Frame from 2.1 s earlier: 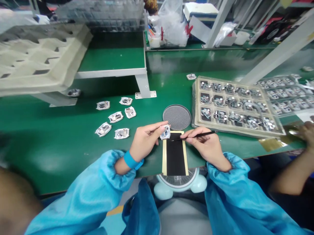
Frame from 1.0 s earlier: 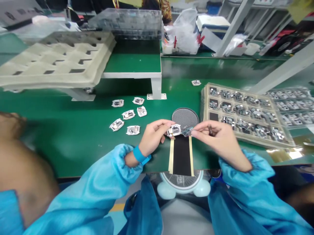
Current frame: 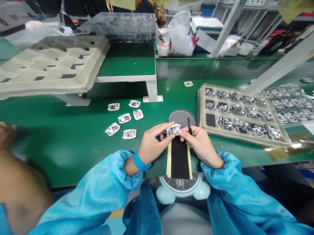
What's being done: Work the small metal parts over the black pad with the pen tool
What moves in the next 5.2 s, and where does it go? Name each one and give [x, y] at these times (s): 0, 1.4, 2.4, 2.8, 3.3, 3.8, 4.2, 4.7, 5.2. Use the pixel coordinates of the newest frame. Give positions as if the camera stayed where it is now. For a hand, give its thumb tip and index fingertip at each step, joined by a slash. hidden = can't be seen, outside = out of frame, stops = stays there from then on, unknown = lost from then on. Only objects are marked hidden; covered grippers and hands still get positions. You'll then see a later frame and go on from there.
black pen-like tweezers: [189, 127] [194, 135] [185, 138] [190, 115] [219, 145] [216, 139] [203, 134] [192, 130] [198, 131]
small white housing part: [173, 130] [173, 138] [171, 138] [163, 128] [163, 103] [162, 84] stops
small white housing part: [188, 84] [188, 84] [188, 84] [188, 84] [188, 84] [193, 92] [173, 141] [166, 139] [167, 139]
small metallic circuit board: [174, 131] [178, 140] hidden hidden hidden hidden hidden hidden hidden
left hand: [174, 134]/[175, 123] [176, 141]/[179, 137] [172, 139]/[175, 137] [165, 130]/[164, 128] [172, 88]/[171, 83] [194, 96]/[186, 95] [177, 137]/[175, 138] [169, 137]/[171, 136] [167, 138]/[171, 137]
right hand: [178, 131]/[179, 135] [186, 139]/[184, 137] [180, 141]/[178, 140] [189, 117]/[191, 117] [221, 136]/[212, 144] [210, 140]/[209, 139] [192, 136]/[193, 133] [180, 133]/[183, 131] [187, 131]/[188, 131]

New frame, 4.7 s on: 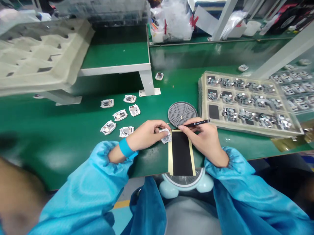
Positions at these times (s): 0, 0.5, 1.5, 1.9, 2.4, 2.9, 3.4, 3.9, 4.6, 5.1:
black pen-like tweezers: [194, 124] [200, 126] [185, 133] [200, 134] [197, 136] [243, 129] [240, 107] [203, 131] [198, 125] [198, 125]
small white housing part: [166, 136] [167, 136] [167, 135] [167, 135] [167, 135] [167, 131] [176, 132] [179, 129] [182, 129] [182, 130]
small metallic circuit board: hidden hidden hidden hidden [230, 114] [230, 114] [230, 113] [183, 133] [182, 130] [180, 130]
left hand: [168, 133]/[171, 132] [167, 134]/[171, 132] [165, 136]/[172, 130] [167, 134]/[172, 128] [167, 134]/[172, 128] [167, 131]/[173, 125] [184, 132]/[179, 128] [176, 123]/[182, 120] [180, 130]/[184, 121] [183, 135]/[184, 120]
right hand: [181, 128]/[184, 126] [188, 126]/[189, 125] [180, 140]/[178, 137] [186, 136]/[189, 133] [184, 138]/[185, 136] [251, 118]/[232, 128] [230, 115]/[234, 111] [189, 135]/[191, 141] [186, 132]/[189, 139] [185, 131]/[189, 130]

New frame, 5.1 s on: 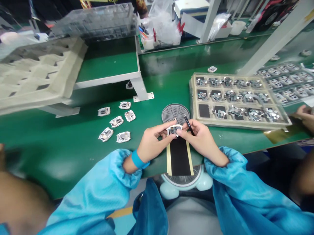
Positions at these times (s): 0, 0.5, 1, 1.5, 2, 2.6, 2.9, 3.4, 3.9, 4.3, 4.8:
black pen-like tweezers: [189, 125] [189, 125] [188, 127] [187, 133] [185, 133] [182, 112] [195, 120] [220, 142] [212, 134] [207, 127] [207, 126]
small white housing part: [174, 131] [174, 130] [171, 136] [167, 140] [166, 140] [159, 135] [156, 118] [167, 84] stops
small white housing part: [125, 105] [125, 105] [125, 105] [125, 105] [125, 105] [125, 105] [125, 105] [125, 105] [124, 101] [173, 134] [177, 139]
left hand: [176, 135]/[176, 121] [176, 133]/[175, 126] [174, 135]/[174, 134] [172, 136]/[174, 134] [172, 136]/[175, 134] [166, 132]/[170, 129] [160, 114]/[162, 109] [127, 105]/[126, 106] [132, 108]/[124, 97] [182, 135]/[177, 127] [182, 137]/[181, 134]
right hand: [177, 132]/[182, 131] [176, 133]/[178, 128] [175, 137]/[178, 133] [178, 138]/[178, 137] [178, 138]/[177, 136] [178, 116]/[178, 117] [186, 120]/[184, 120] [222, 131]/[214, 144] [203, 136]/[203, 135] [196, 129]/[198, 126] [197, 129]/[198, 128]

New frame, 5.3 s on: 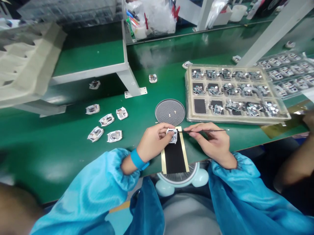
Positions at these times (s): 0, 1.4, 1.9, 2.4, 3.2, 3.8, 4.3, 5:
black pen-like tweezers: [205, 131] [250, 101] [240, 104] [189, 130] [190, 128] [187, 132] [191, 134] [198, 126]
small white housing part: [172, 136] [170, 133] [169, 140] [173, 133] [175, 134] [179, 135] [176, 138] [174, 139]
small metallic circuit board: [216, 107] [216, 107] [220, 109] [175, 135] [176, 134] [177, 135] [175, 137] [176, 138]
left hand: [175, 134]/[175, 129] [174, 135]/[170, 119] [173, 130]/[169, 130] [172, 133]/[175, 123] [176, 138]/[177, 125] [180, 140]/[180, 128] [179, 138]/[179, 134] [174, 138]/[177, 133]
right hand: [191, 134]/[192, 132] [236, 104]/[230, 106] [226, 109]/[225, 102] [180, 136]/[181, 137] [179, 135]/[183, 135] [177, 141]/[182, 137] [175, 141]/[180, 140] [182, 134]/[183, 125]

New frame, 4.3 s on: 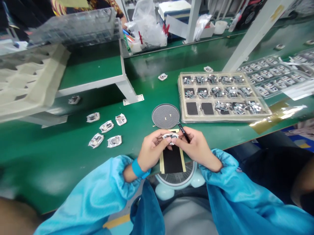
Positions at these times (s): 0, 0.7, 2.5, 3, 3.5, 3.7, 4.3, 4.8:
black pen-like tweezers: [184, 133] [190, 126] [214, 125] [206, 126] [194, 125] [195, 124] [196, 123] [194, 126]
small white housing part: [170, 137] [168, 139] hidden [88, 105] stops
small white housing part: [162, 77] [162, 77] [162, 77] [154, 78] [164, 134] [163, 134] [163, 138] [162, 139]
left hand: [174, 138]/[174, 135] [170, 138]/[172, 134] [134, 102]/[129, 108] [156, 81]/[150, 77] [168, 143]/[171, 130] [169, 141]/[172, 132] [168, 137]/[171, 134] [167, 138]/[171, 134]
right hand: [171, 141]/[175, 140] [176, 134]/[177, 126] [205, 125]/[202, 130] [197, 130]/[196, 130] [185, 128]/[185, 125] [185, 128]/[185, 125] [186, 127]/[187, 126] [187, 129]/[187, 127]

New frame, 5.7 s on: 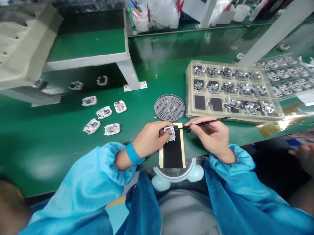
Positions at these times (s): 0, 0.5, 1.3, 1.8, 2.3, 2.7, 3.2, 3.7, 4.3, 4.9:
black pen-like tweezers: [204, 123] [198, 125] [203, 132] [203, 132] [203, 135] [202, 142] [201, 138] [261, 87] [249, 97] [196, 118]
small white housing part: [169, 134] [169, 134] [170, 133] [170, 133] [170, 133] [169, 133] [168, 134] [170, 130] [169, 134] [173, 123]
small metallic circuit board: hidden hidden hidden hidden hidden hidden [233, 105] [233, 105] [233, 106] [175, 125]
left hand: [170, 131]/[175, 126] [169, 131]/[176, 127] [168, 134]/[176, 126] [168, 134]/[176, 126] [169, 134]/[175, 126] [169, 134]/[176, 127] [169, 134]/[175, 127] [170, 130]/[168, 123] [175, 121]/[171, 125] [172, 131]/[175, 113]
right hand: [192, 126]/[193, 124] [186, 128]/[186, 126] [187, 137]/[186, 133] [188, 138]/[187, 134] [188, 139]/[186, 136] [185, 142]/[183, 139] [190, 140]/[189, 139] [248, 90]/[241, 95] [235, 103]/[241, 96] [181, 126]/[180, 127]

